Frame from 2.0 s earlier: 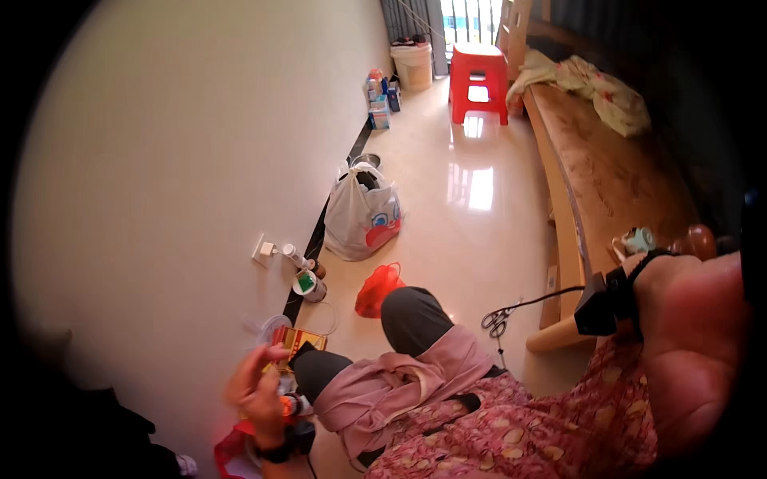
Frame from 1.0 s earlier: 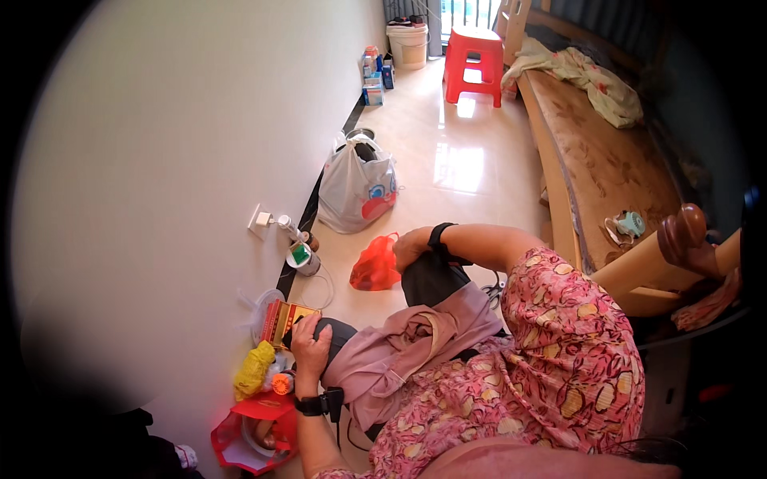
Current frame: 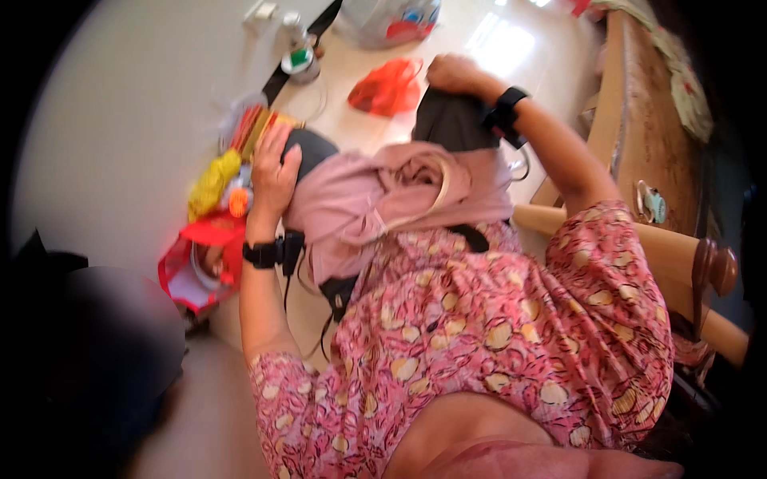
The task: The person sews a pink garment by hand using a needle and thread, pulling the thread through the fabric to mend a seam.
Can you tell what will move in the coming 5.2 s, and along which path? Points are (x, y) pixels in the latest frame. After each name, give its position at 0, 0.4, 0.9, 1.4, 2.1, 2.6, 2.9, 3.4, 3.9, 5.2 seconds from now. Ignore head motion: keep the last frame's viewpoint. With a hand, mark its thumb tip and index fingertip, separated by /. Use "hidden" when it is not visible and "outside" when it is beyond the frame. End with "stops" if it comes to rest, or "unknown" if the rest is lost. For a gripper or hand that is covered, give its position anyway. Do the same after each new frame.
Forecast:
pink garment: (395, 198) (395, 198) (339, 203) (501, 388) hidden hidden hidden hidden outside (294, 226)
sewing needle with thread: hidden (326, 233) (326, 217) hidden hidden hidden hidden hidden hidden (288, 213)
left hand: (293, 151)/(285, 130) (309, 238)/(300, 223) (329, 236)/(320, 224) (480, 440)/(474, 443) unknown
right hand: (429, 79)/(434, 78) (378, 152)/(366, 145) (334, 210)/(338, 210) (474, 420)/(470, 417) unknown

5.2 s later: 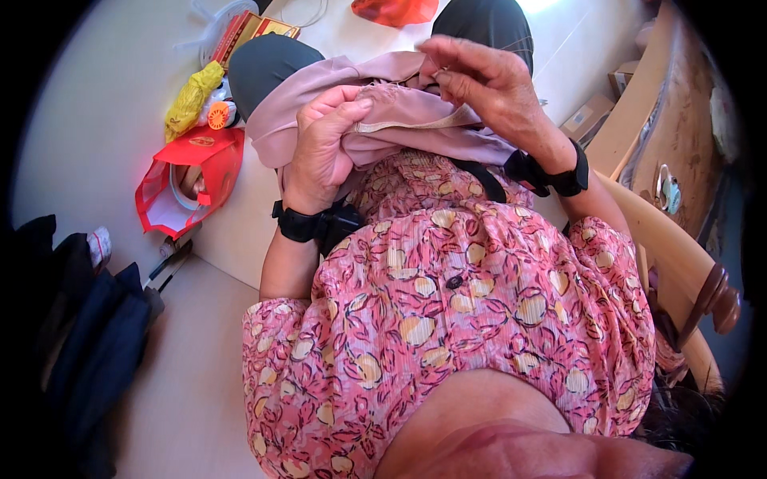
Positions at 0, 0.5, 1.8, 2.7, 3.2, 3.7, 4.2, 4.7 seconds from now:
pink garment: (383, 110) (378, 116) (357, 130) (355, 128) (361, 131) (361, 128) (360, 126) (360, 118)
sewing needle with thread: (436, 72) (408, 80) (371, 146) (368, 147) (373, 154) (371, 147) (359, 131) (357, 125)
left hand: (363, 98)/(378, 93) (363, 143)/(366, 136) (352, 172)/(356, 159) (351, 166)/(355, 158) (361, 158)/(366, 154) (364, 151)/(367, 148) (345, 134)/(357, 135) (349, 129)/(363, 127)
right hand: (445, 74)/(423, 44) (422, 95)/(409, 80) (378, 141)/(380, 137) (375, 141)/(375, 136) (378, 150)/(375, 150) (376, 148)/(372, 147) (384, 111)/(371, 107) (377, 133)/(367, 121)

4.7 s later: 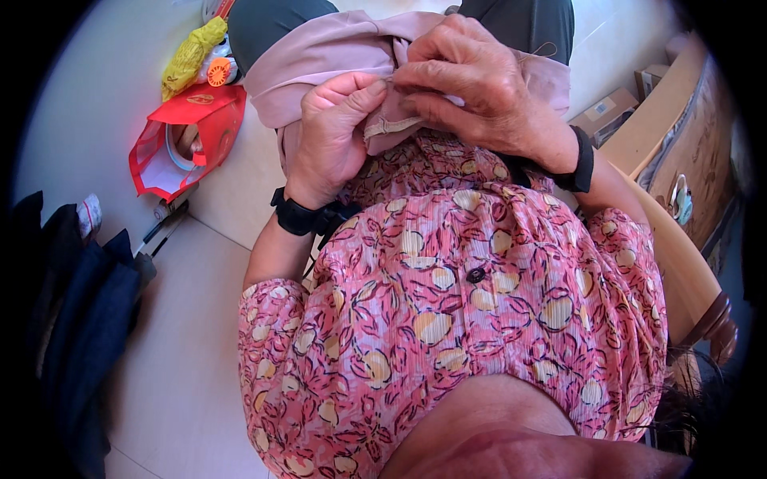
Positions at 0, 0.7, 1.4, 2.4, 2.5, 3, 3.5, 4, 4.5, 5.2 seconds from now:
pink garment: (389, 72) (397, 84) (361, 86) (380, 67) stops
sewing needle with thread: (388, 79) (523, 26) (677, 81) (399, 91) (399, 91) (384, 93) (382, 91) (382, 89) (380, 84) (381, 93)
left hand: (372, 86)/(393, 85) (390, 112)/(393, 105) (332, 102)/(331, 101) (347, 80)/(361, 78) (348, 79)/(361, 77) (349, 81)/(363, 81) (352, 82)/(364, 82) (356, 83)/(363, 84) (365, 86)/(358, 79) (396, 105)/(388, 96)
right hand: (418, 94)/(405, 73) outside/(532, 8) (690, 80)/(687, 75) (421, 93)/(418, 84) (419, 93)/(417, 84) (410, 102)/(406, 95) (408, 100)/(406, 95) (409, 99)/(409, 94) (397, 89)/(407, 89) (390, 96)/(392, 92)

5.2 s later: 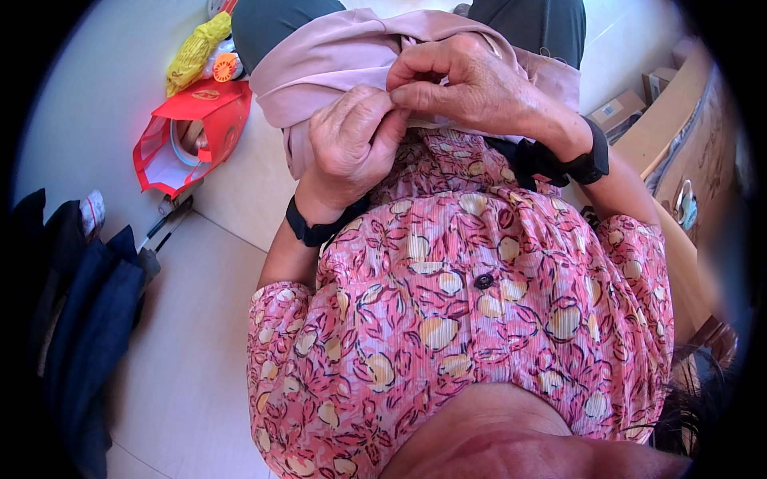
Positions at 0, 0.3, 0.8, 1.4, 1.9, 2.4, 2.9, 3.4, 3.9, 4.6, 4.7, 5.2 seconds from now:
pink garment: (389, 66) (396, 64) (395, 71) (387, 71) (377, 73) (393, 65) (390, 71) (384, 77) stops
sewing needle with thread: (389, 96) (398, 92) (466, 2) (605, 17) (648, 50) (566, 17) (415, 91) (402, 105) (400, 107) stops
left hand: (406, 109)/(397, 99) (415, 112)/(398, 102) (374, 95)/(385, 92) (351, 94)/(365, 88) (344, 98)/(357, 94) (360, 105)/(358, 95) (373, 142)/(379, 125) (368, 149)/(374, 133) (367, 149)/(373, 133) (366, 152)/(374, 133) (366, 151)/(374, 132) (380, 131)/(379, 117)
right hand: (399, 100)/(402, 95) (411, 99)/(412, 98) outside (617, 27)/(613, 21) (664, 54)/(661, 50) outside (428, 78)/(420, 74) (419, 95)/(417, 87) (417, 96)/(418, 89) stops

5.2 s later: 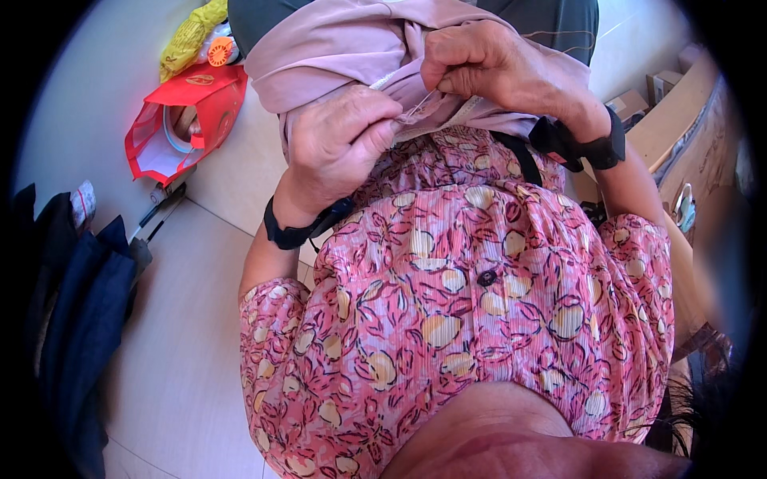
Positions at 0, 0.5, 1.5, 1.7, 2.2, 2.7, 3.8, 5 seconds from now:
pink garment: (401, 67) (404, 69) (404, 63) (416, 63) (411, 66) (411, 68) (378, 61) (400, 53)
sewing needle with thread: (422, 102) (424, 101) (398, 100) (415, 81) (420, 90) (589, 5) (621, 16) (411, 87)
left hand: (397, 123)/(398, 107) (395, 109)/(403, 101) (393, 93)/(411, 89) (388, 86)/(405, 81) (411, 94)/(425, 89) (397, 108)/(400, 101) (328, 91)/(342, 82) (370, 82)/(376, 71)
right hand: (438, 89)/(441, 84) (437, 90)/(435, 92) (430, 87)/(416, 82) (453, 32)/(441, 24) (436, 99)/(421, 79) outside (659, 26)/(643, 0) (444, 100)/(439, 90)

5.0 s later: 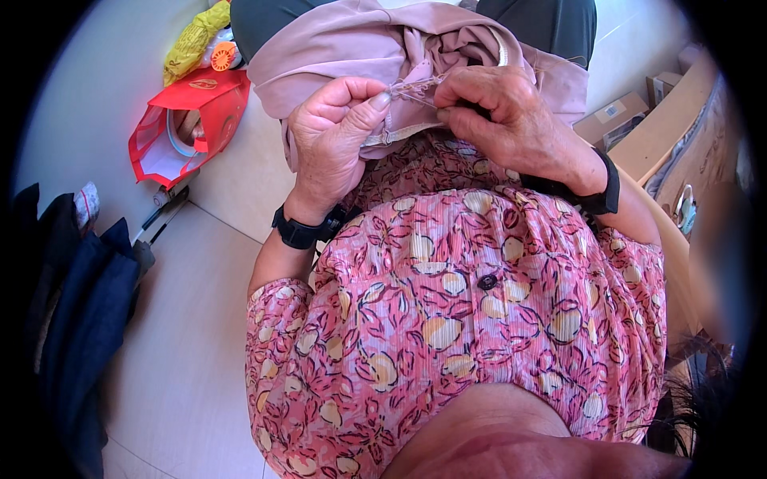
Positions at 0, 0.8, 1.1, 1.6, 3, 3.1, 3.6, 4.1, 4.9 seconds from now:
pink garment: (410, 69) (417, 73) (423, 76) (420, 80) (413, 80) (411, 81) (413, 78) (423, 73) (438, 91)
sewing needle with thread: (419, 102) (421, 104) (422, 112) (416, 108) (636, 36) (645, 37) (666, 60) hidden hidden
left hand: (381, 97)/(386, 86) (400, 111)/(397, 100) (416, 121)/(417, 109) (427, 124)/(422, 110) (372, 107)/(393, 98) (371, 107)/(391, 98) (372, 102)/(391, 98) (381, 84)/(400, 79) (422, 121)/(440, 108)
right hand: (451, 115)/(446, 106) (454, 121)/(448, 107) (445, 124)/(438, 107) (428, 123)/(423, 107) (645, 44)/(644, 34) (652, 48)/(653, 44) (675, 57)/(673, 51) (482, 111)/(467, 88) (476, 43)/(479, 28)

